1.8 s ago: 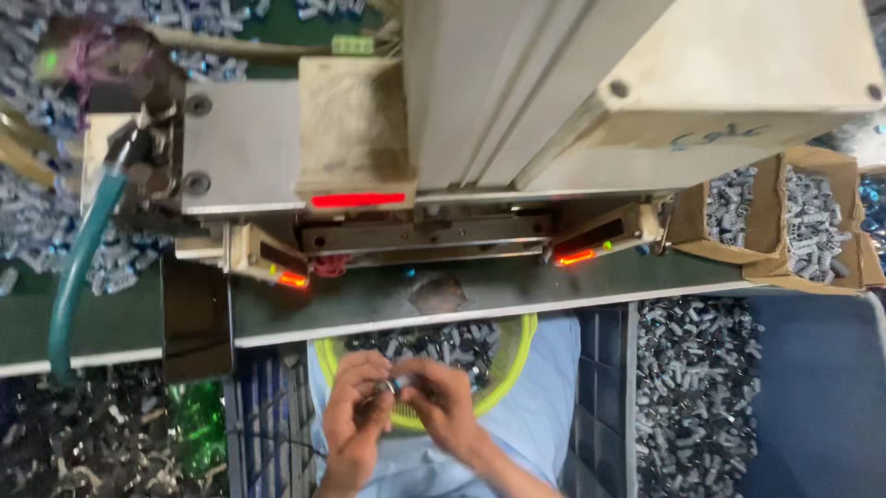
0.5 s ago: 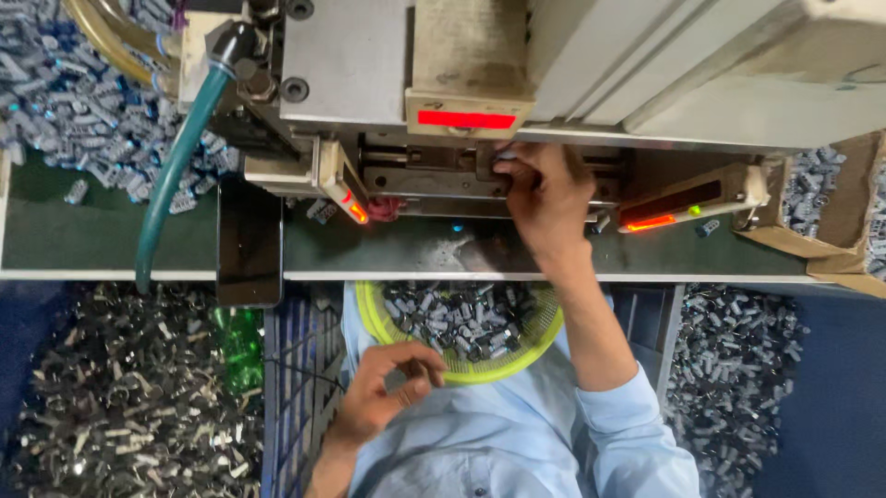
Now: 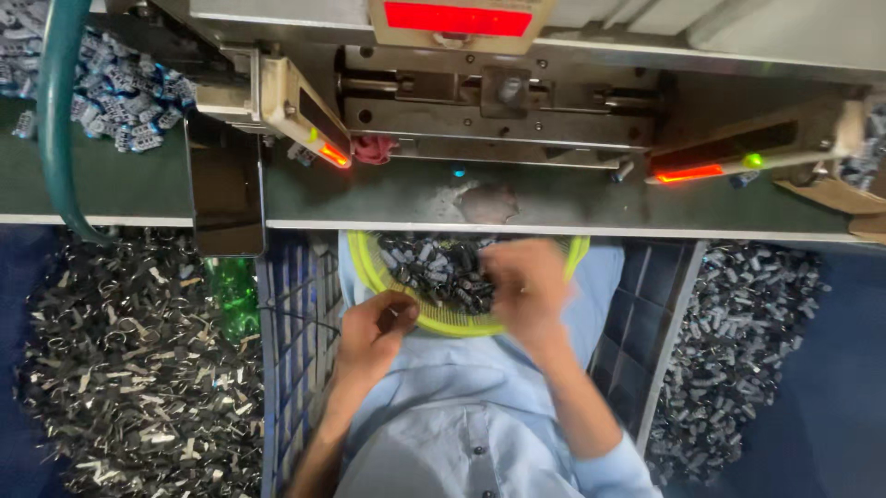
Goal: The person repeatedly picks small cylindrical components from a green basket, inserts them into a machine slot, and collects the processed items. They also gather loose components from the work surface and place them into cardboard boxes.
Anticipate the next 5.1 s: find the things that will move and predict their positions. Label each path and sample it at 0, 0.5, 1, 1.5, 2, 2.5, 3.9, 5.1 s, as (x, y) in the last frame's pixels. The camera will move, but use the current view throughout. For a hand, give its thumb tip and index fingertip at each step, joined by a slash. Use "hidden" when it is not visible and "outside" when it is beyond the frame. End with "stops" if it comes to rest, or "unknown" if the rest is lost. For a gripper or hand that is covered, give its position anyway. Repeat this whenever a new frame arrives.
small grey cylindrical component with blue cap: hidden hidden (476, 286) (498, 280) (491, 259) (506, 85) hidden hidden
small grey cylindrical component with blue cap: hidden hidden hidden hidden hidden hidden (464, 284) (501, 253)
left hand: (419, 308)/(416, 303) (436, 291)/(431, 280) (454, 296)/(451, 287) (447, 333)/(454, 331) (325, 330)/(387, 341) (439, 307)/(441, 301) (467, 294)/(460, 275) (422, 285)/(446, 309)
right hand: (495, 255)/(493, 254) (449, 260)/(447, 246) (483, 286)/(499, 277) (503, 282)/(507, 267) (486, 266)/(514, 251) (531, 99)/(524, 80) (483, 279)/(480, 273) (514, 250)/(531, 249)

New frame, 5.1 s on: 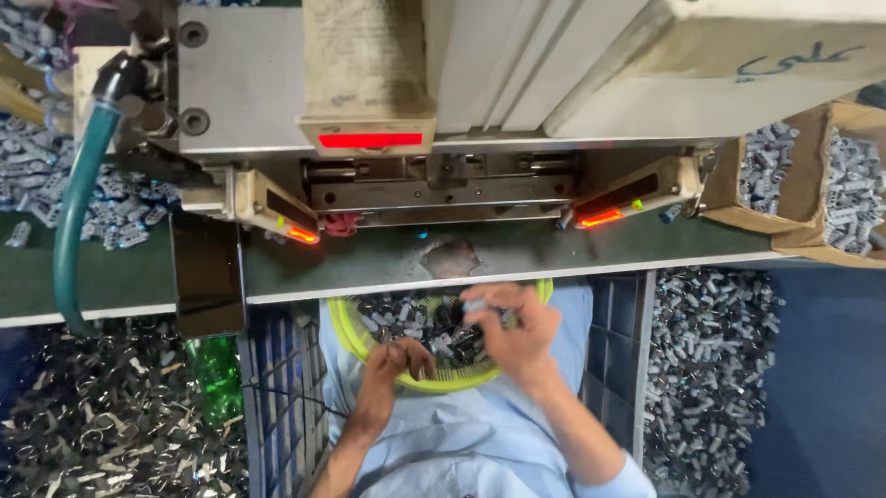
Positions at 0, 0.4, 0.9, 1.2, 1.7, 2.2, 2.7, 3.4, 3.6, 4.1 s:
small grey cylindrical component with blue cap: (473, 304) (449, 152) (449, 164) hidden hidden hidden hidden hidden hidden hidden
small grey cylindrical component with blue cap: hidden hidden (416, 351) (428, 339) (459, 311) (446, 160) (447, 162) hidden hidden hidden
left hand: (400, 344)/(426, 365) (420, 358)/(419, 350) (413, 364)/(400, 349) (427, 343)/(424, 333) (335, 417)/(335, 400) (345, 402)/(387, 382) (437, 341)/(433, 337) (451, 341)/(444, 336) (445, 335)/(440, 322) (447, 322)/(440, 316)
right hand: (482, 301)/(496, 297) (464, 166)/(447, 145) (417, 362)/(421, 334) (441, 340)/(442, 338) (454, 321)/(477, 306) (464, 166)/(447, 148) (505, 325)/(505, 323) (465, 334)/(465, 324) (474, 311)/(476, 294) (475, 304)/(483, 291)

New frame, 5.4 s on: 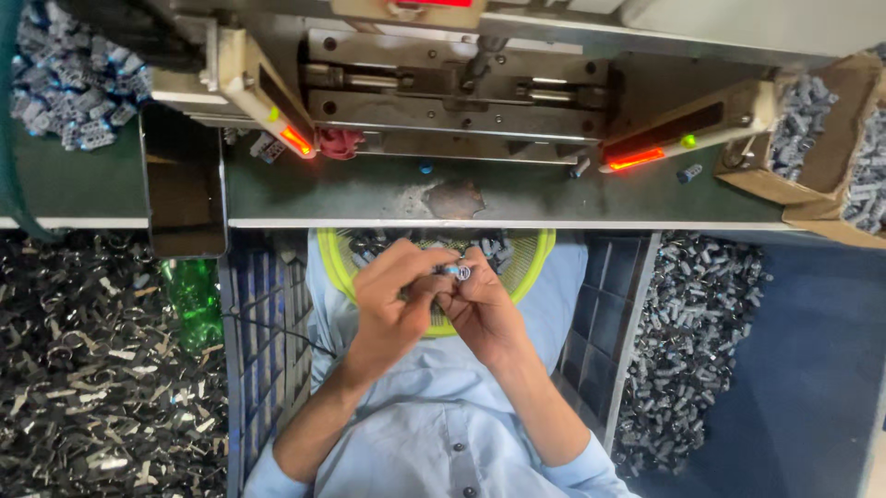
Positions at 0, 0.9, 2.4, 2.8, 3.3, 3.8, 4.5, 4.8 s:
small grey cylindrical component with blue cap: (455, 271) (473, 195) hidden hidden hidden hidden hidden hidden
small grey cylindrical component with blue cap: hidden hidden (433, 281) (499, 191) (468, 69) hidden hidden hidden
left hand: (436, 277)/(449, 263) (405, 309)/(407, 302) (408, 299)/(412, 289) (318, 332)/(319, 308) (422, 302)/(423, 291) (411, 283)/(410, 276) (405, 294)/(397, 277) (409, 288)/(408, 278)
right hand: (467, 278)/(477, 275) (488, 188)/(491, 193) (435, 289)/(451, 270) (494, 195)/(525, 187) (490, 95)/(476, 85) (421, 301)/(426, 271) (426, 286)/(425, 278) (426, 279)/(441, 272)

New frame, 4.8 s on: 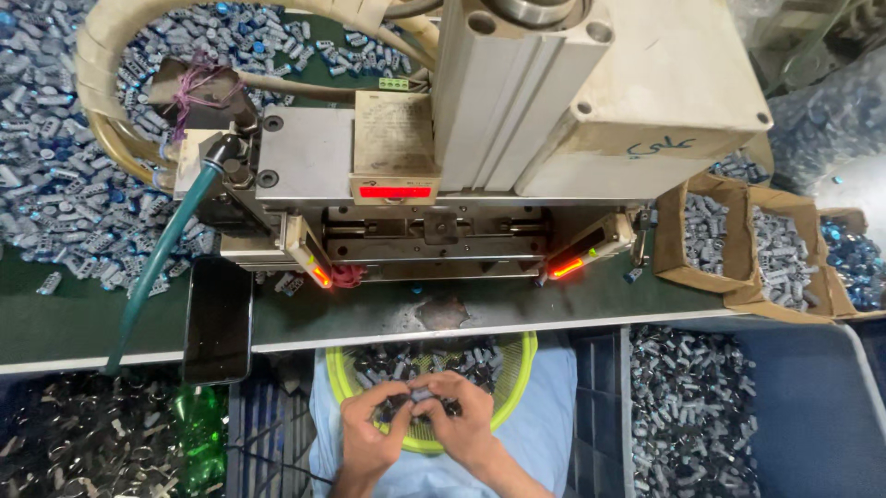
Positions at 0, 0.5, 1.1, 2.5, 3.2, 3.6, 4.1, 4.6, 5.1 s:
small grey cylindrical component with blue cap: (421, 396) (447, 226) (441, 228) hidden hidden hidden hidden hidden hidden
small grey cylindrical component with blue cap: hidden hidden hidden (446, 352) (501, 354) (635, 324) (833, 282) hidden hidden
left hand: (409, 403)/(407, 393) (407, 401)/(413, 404) (397, 402)/(400, 400) (417, 391)/(413, 366) (406, 418)/(402, 386) (388, 408)/(397, 390) (417, 406)/(414, 394) (425, 405)/(428, 392) (416, 385)/(412, 364)
right hand: (424, 394)/(437, 384) (466, 230)/(465, 223) (416, 387)/(422, 357) (449, 347)/(455, 334) (510, 360)/(520, 354) (639, 323)/(663, 328) (838, 290)/(856, 295) (482, 369)/(483, 360) (433, 352)/(435, 332)

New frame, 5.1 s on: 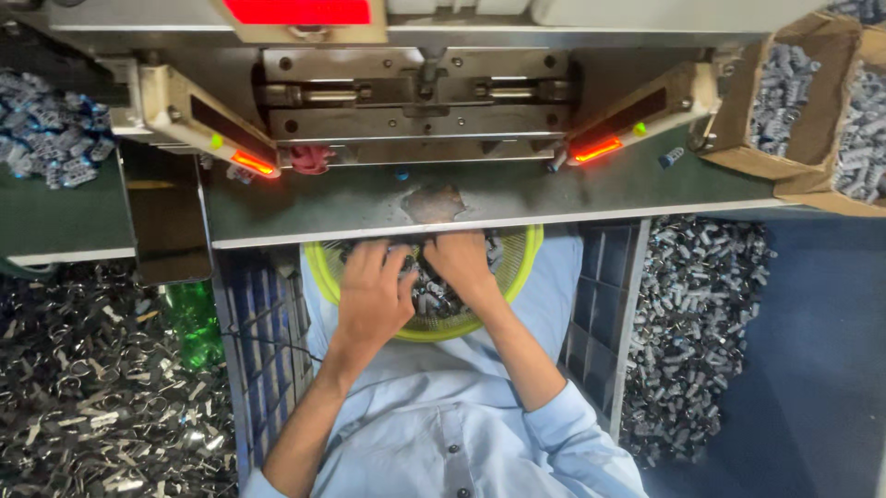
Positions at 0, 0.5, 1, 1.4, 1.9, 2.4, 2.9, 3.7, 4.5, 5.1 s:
small grey cylindrical component with blue cap: hidden hidden (461, 271) (447, 273) (461, 210) (443, 79) (426, 89) hidden hidden hidden
small grey cylindrical component with blue cap: hidden hidden hidden hidden hidden hidden hidden (454, 275) (455, 82) (453, 92)
left hand: (408, 275)/(403, 253) (413, 273)/(411, 246) (444, 278)/(445, 259) (425, 291)/(424, 276) (389, 317)/(386, 304) (310, 366)/(364, 360) (465, 237)/(455, 229) (444, 279)/(438, 265) (405, 290)/(410, 296) (353, 339)/(360, 331)
right hand: (429, 238)/(431, 216) (439, 258)/(436, 235) (454, 284)/(460, 264) (451, 281)/(471, 266) (460, 224)/(492, 203) (466, 85)/(458, 73) (492, 199)/(492, 194) (466, 273)/(478, 264) (446, 78)/(437, 66) (445, 280)/(439, 268)

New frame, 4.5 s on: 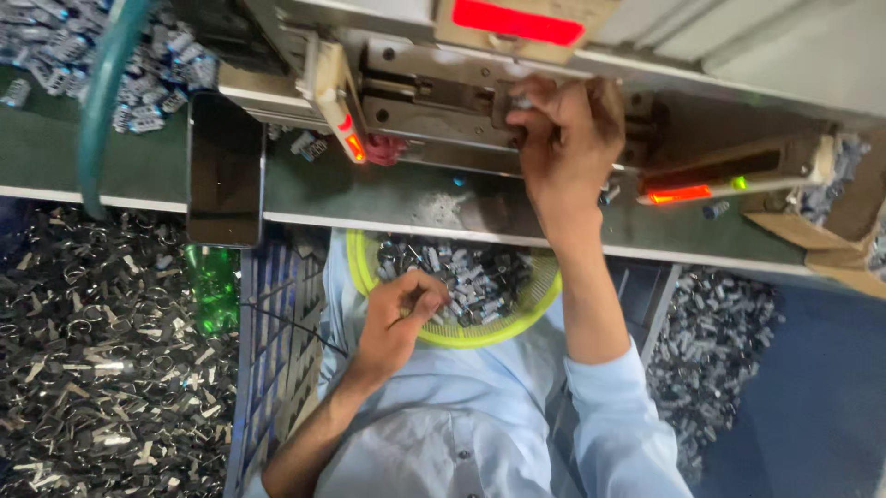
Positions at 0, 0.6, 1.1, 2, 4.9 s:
left hand: (440, 294)/(443, 301) (384, 334)/(389, 327) (441, 294)/(442, 283) (439, 318)/(451, 302) (440, 294)/(430, 286)
right hand: (531, 100)/(530, 87) (473, 290)/(470, 278) (475, 290)/(465, 285) (483, 282)/(501, 278) unknown

